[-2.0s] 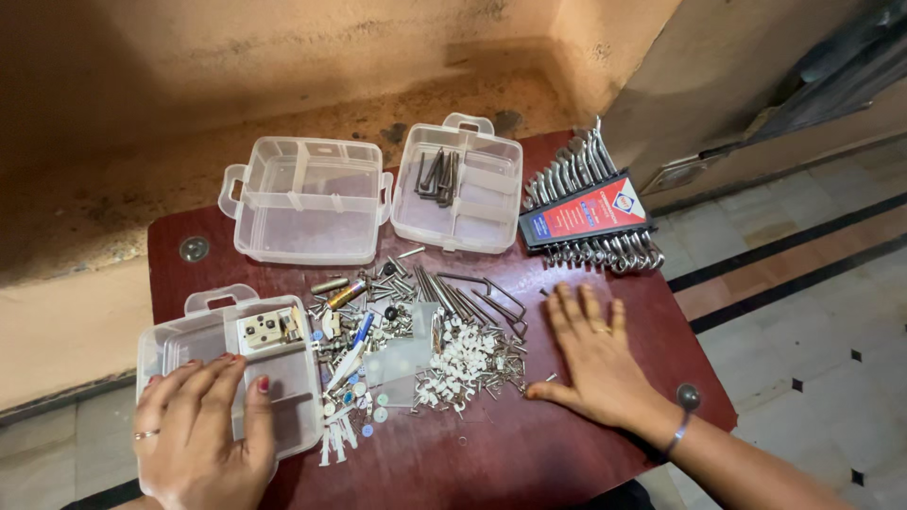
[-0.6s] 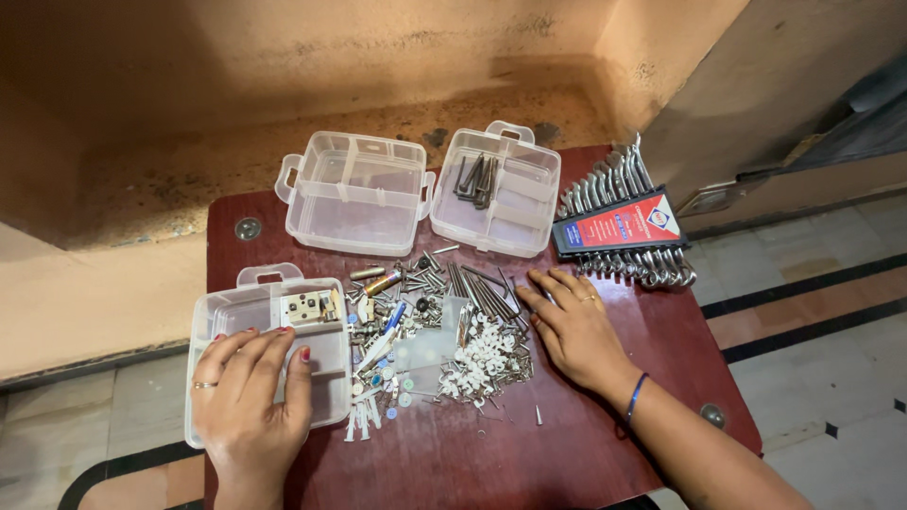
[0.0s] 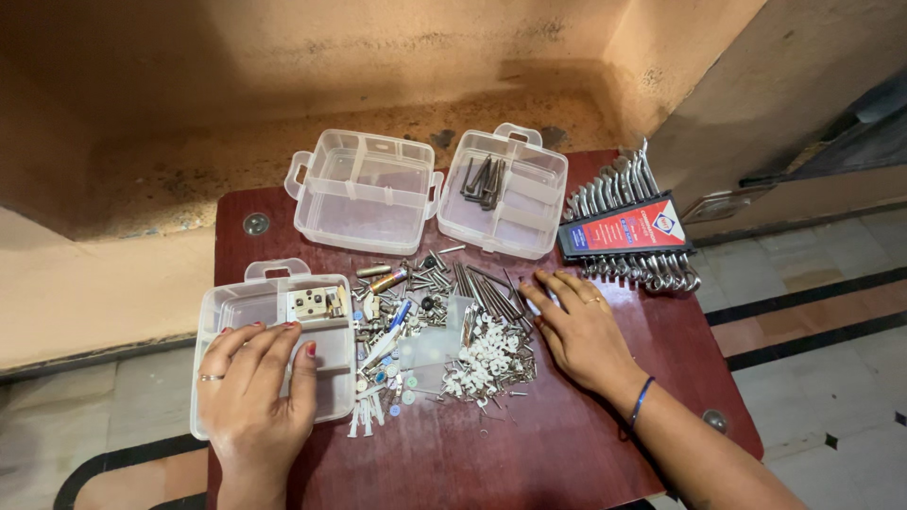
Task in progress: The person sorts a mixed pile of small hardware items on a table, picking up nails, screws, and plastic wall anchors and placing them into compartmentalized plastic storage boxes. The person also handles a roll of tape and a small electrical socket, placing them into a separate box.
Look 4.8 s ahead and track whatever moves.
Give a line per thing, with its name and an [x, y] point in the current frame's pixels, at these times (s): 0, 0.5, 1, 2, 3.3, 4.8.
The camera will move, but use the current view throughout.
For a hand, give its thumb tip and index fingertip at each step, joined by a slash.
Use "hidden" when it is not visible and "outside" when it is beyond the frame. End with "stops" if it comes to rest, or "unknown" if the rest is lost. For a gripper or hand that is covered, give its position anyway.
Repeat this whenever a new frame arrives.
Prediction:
small dark screw: hidden [537, 308] hidden hidden [543, 200] [546, 205]
left hand: [303, 344]/[294, 328] [300, 351]/[290, 332] [302, 345]/[291, 329] [480, 360]/[520, 385] [522, 397]/[488, 398] [525, 407]/[486, 405]
right hand: [538, 320]/[525, 286] [548, 318]/[545, 306] [586, 344]/[573, 344] [497, 436]/[494, 406] [548, 179]/[557, 171] [546, 186]/[555, 179]

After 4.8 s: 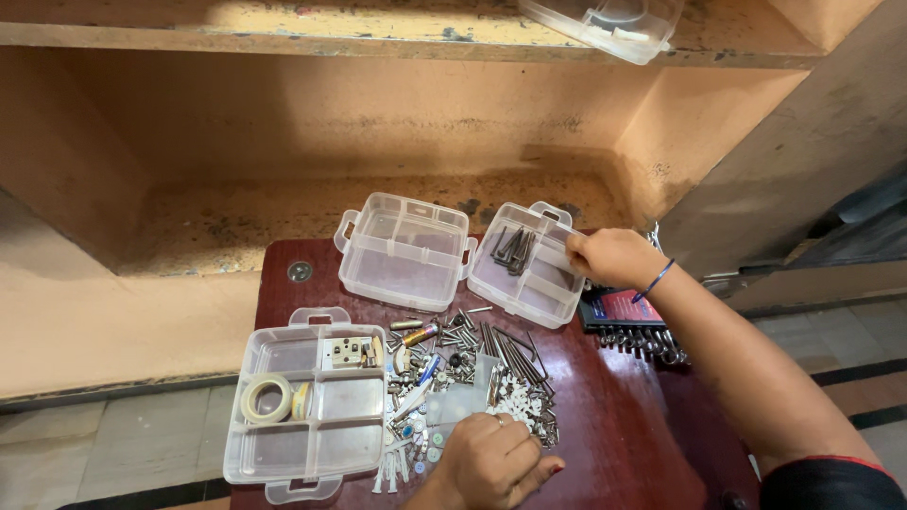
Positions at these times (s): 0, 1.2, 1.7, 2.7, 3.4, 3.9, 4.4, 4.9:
small dark screw: [571, 276] [550, 282] stops
dark metal hex keys: [516, 340] [516, 340] [516, 340] [516, 340] [516, 340] [540, 355] [545, 357] [503, 405]
left hand: [561, 467]/[523, 463] [512, 403]/[514, 414] [444, 361]/[491, 350] [434, 367]/[499, 343] [518, 419]/[513, 407] [513, 411]/[508, 401] [508, 405]/[504, 396] [519, 409]/[513, 389]
right hand: [572, 259]/[579, 254] [559, 260]/[547, 239] [557, 324]/[557, 295] [567, 333]/[566, 314] [536, 354]/[537, 341] [531, 361]/[535, 347] [532, 354]/[540, 350] [532, 400]/[537, 384]

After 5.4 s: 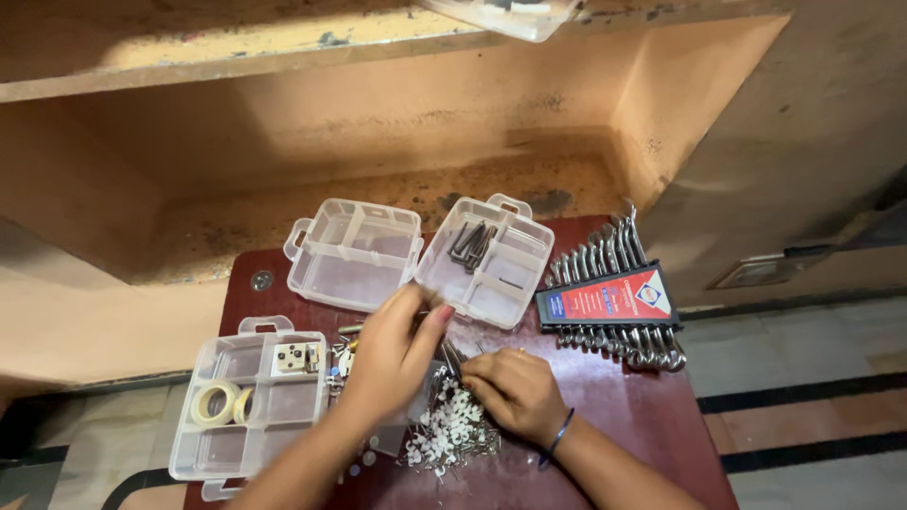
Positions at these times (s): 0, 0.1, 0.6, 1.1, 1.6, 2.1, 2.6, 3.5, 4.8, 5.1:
dark metal hex keys: [424, 306] [458, 252] [490, 229] [495, 234] [483, 242] stops
small translucent plastic divider: [431, 378] [431, 378] [431, 378] [431, 378] [431, 378] [431, 378] [431, 378] [409, 336] [333, 220] [334, 231]
left hand: [437, 319]/[426, 323] [469, 267]/[454, 268] [486, 235]/[474, 234] [477, 263]/[480, 255] [449, 237]/[450, 234] [393, 289]/[388, 286] [392, 308]/[381, 303] [399, 329]/[397, 330] [331, 204]/[325, 205] [337, 215]/[326, 213]

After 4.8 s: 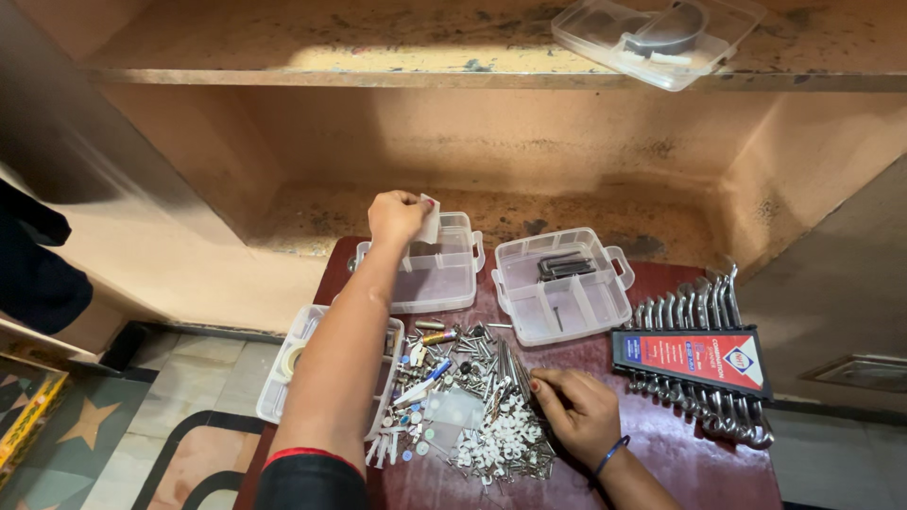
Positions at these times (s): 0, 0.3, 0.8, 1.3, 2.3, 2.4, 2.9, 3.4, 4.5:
small translucent plastic divider: [427, 220] [426, 230] [433, 236] [435, 240] [434, 237] [433, 237] [433, 232] [430, 216] [430, 224]

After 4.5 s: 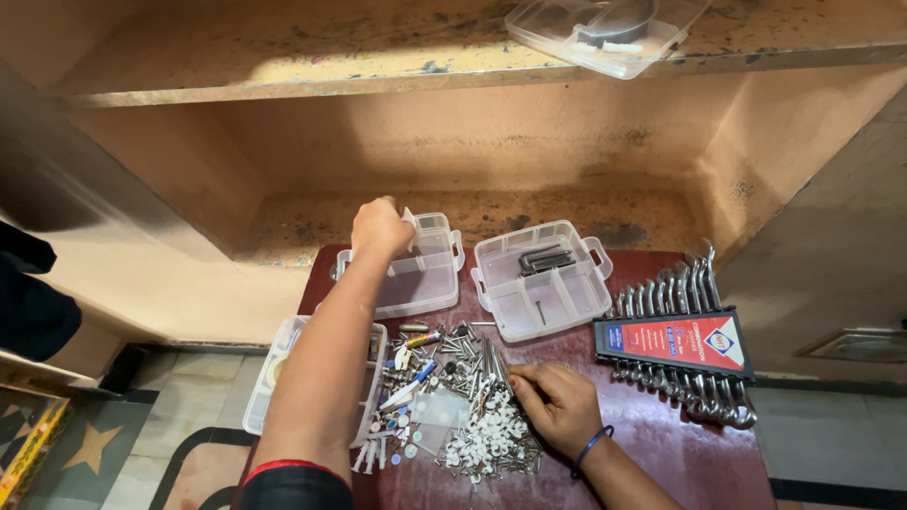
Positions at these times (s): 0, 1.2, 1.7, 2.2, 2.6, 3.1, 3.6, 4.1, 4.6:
left hand: [402, 225]/[398, 218] [411, 229]/[409, 218] [417, 228]/[412, 222] [420, 229]/[413, 223] [407, 222]/[402, 219] [338, 332]/[338, 325] unknown
right hand: [515, 381]/[515, 371] [513, 383]/[513, 373] [513, 382]/[513, 374] [512, 384]/[514, 376] [513, 384]/[514, 376] [516, 382]/[515, 371] [504, 404]/[504, 388] [499, 420]/[495, 403] [487, 424]/[484, 407]

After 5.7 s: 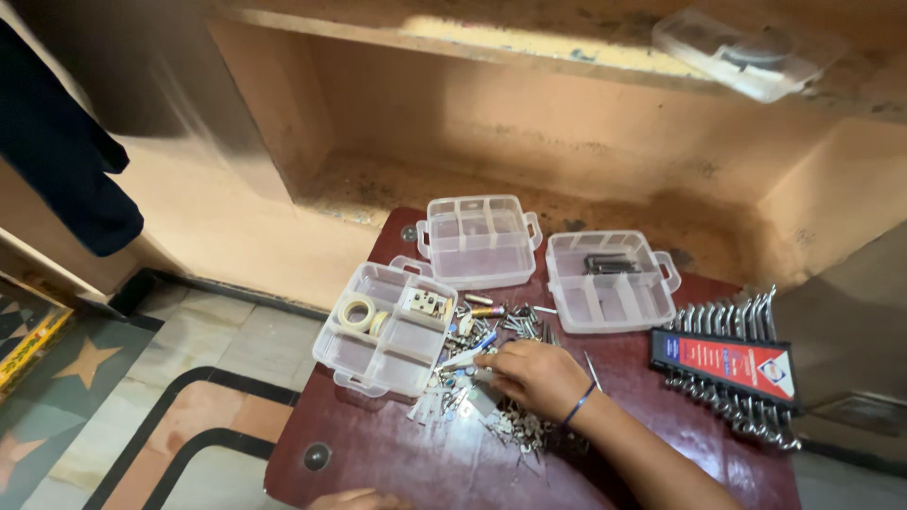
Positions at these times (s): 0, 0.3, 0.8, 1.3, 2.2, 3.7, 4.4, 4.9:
larger translucent plastic divider: [490, 382] [523, 362] [493, 293] [485, 236] [493, 243] [488, 242] [492, 245] [496, 245]
left hand: outside/[402, 509] [477, 448]/[475, 421] [494, 307]/[492, 307] [493, 232]/[479, 240] [500, 236]/[486, 235] [492, 237]/[483, 242] [498, 235]/[487, 243] [501, 236]/[489, 241]
right hand: [493, 386]/[480, 359] [530, 348]/[523, 325] [581, 290]/[583, 283] [594, 285]/[596, 280] stops

